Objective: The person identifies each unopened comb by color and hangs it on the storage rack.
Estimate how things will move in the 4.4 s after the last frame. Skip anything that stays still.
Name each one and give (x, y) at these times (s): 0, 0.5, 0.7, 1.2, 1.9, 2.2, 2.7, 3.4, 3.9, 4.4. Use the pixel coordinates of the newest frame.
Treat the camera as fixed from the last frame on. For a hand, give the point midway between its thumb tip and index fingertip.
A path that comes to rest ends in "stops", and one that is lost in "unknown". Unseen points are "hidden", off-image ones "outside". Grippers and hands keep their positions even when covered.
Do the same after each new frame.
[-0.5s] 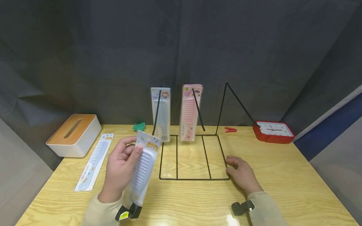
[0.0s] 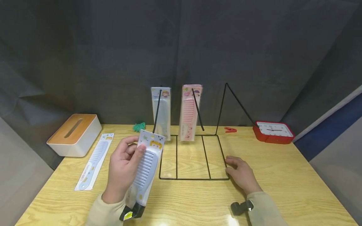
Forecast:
packaged blue comb: (145, 168) (146, 171) (145, 172) (148, 170) (150, 167) (151, 158) (154, 141) (156, 127) (156, 123) (160, 118)
left hand: (149, 142) (149, 147) (148, 148) (150, 143) (153, 138) (156, 129) (158, 113) (160, 101) (160, 99) (159, 102)

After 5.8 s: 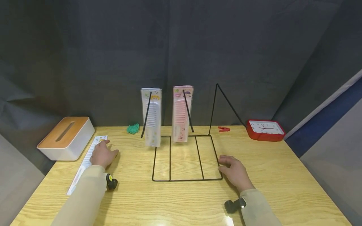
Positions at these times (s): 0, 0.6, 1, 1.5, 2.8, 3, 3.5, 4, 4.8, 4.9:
packaged blue comb: (88, 163) (97, 153) (97, 163) (98, 164) (121, 156) (122, 159) (138, 173) (143, 172) (142, 169) (143, 168)
left hand: (121, 144) (109, 148) (104, 149) (101, 147) (120, 143) (120, 147) (136, 159) (141, 156) stops

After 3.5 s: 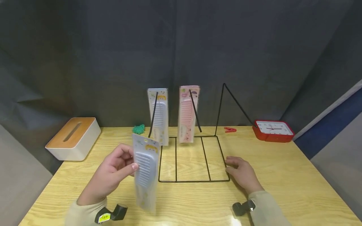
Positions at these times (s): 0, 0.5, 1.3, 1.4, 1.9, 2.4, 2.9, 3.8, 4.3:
packaged blue comb: (147, 174) (151, 172) (149, 170) (150, 169) (154, 161) (156, 149) (159, 138) (160, 122) (160, 120)
left hand: (143, 159) (148, 156) (147, 155) (148, 154) (152, 149) (154, 139) (155, 129) (157, 113) (157, 111)

